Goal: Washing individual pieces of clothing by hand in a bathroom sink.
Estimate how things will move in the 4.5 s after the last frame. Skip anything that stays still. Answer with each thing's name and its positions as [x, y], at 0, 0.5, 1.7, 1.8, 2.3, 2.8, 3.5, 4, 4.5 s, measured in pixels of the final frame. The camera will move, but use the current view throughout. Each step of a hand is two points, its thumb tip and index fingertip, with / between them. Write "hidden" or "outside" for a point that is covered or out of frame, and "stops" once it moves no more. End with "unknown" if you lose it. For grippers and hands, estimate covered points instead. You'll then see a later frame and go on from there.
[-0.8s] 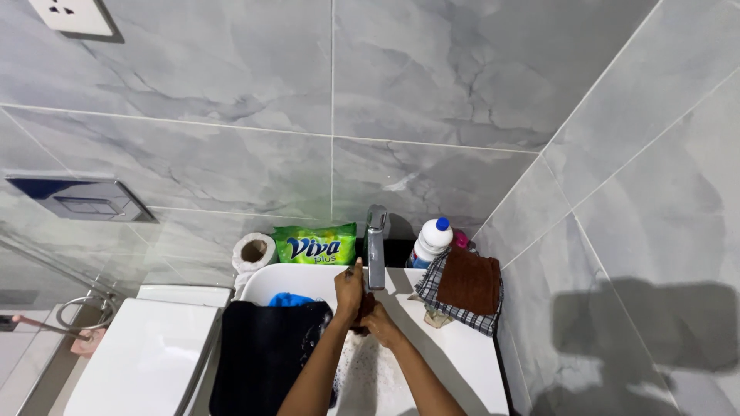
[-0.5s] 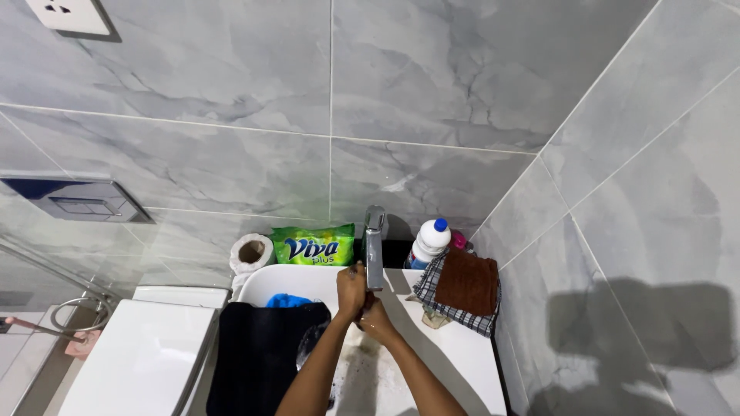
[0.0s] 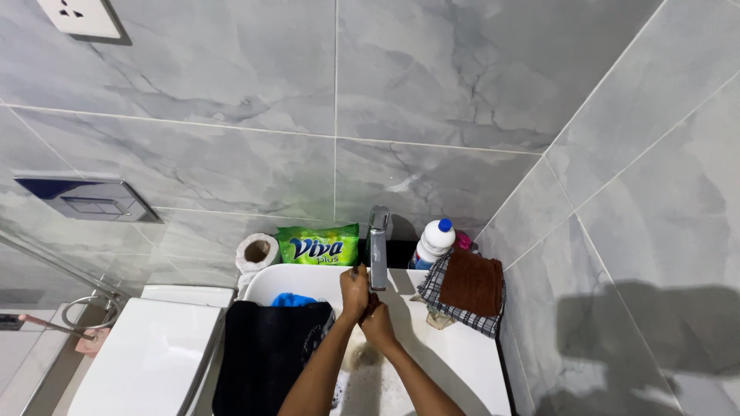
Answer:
left hand: [362, 266]/[366, 281] [341, 258]/[352, 272] [365, 292]/[363, 290] [366, 295]/[365, 291] [346, 289]/[359, 299] [369, 299]/[368, 283] [342, 305]/[336, 309] [365, 285]/[378, 293] [362, 286]/[374, 312]
right hand: [358, 307]/[360, 302] [358, 317]/[363, 288] [380, 299]/[378, 292] [379, 297]/[375, 288] [388, 292]/[385, 289] [388, 290]/[383, 289] [383, 289]/[377, 282] [379, 283]/[372, 277] [376, 284]/[365, 279]

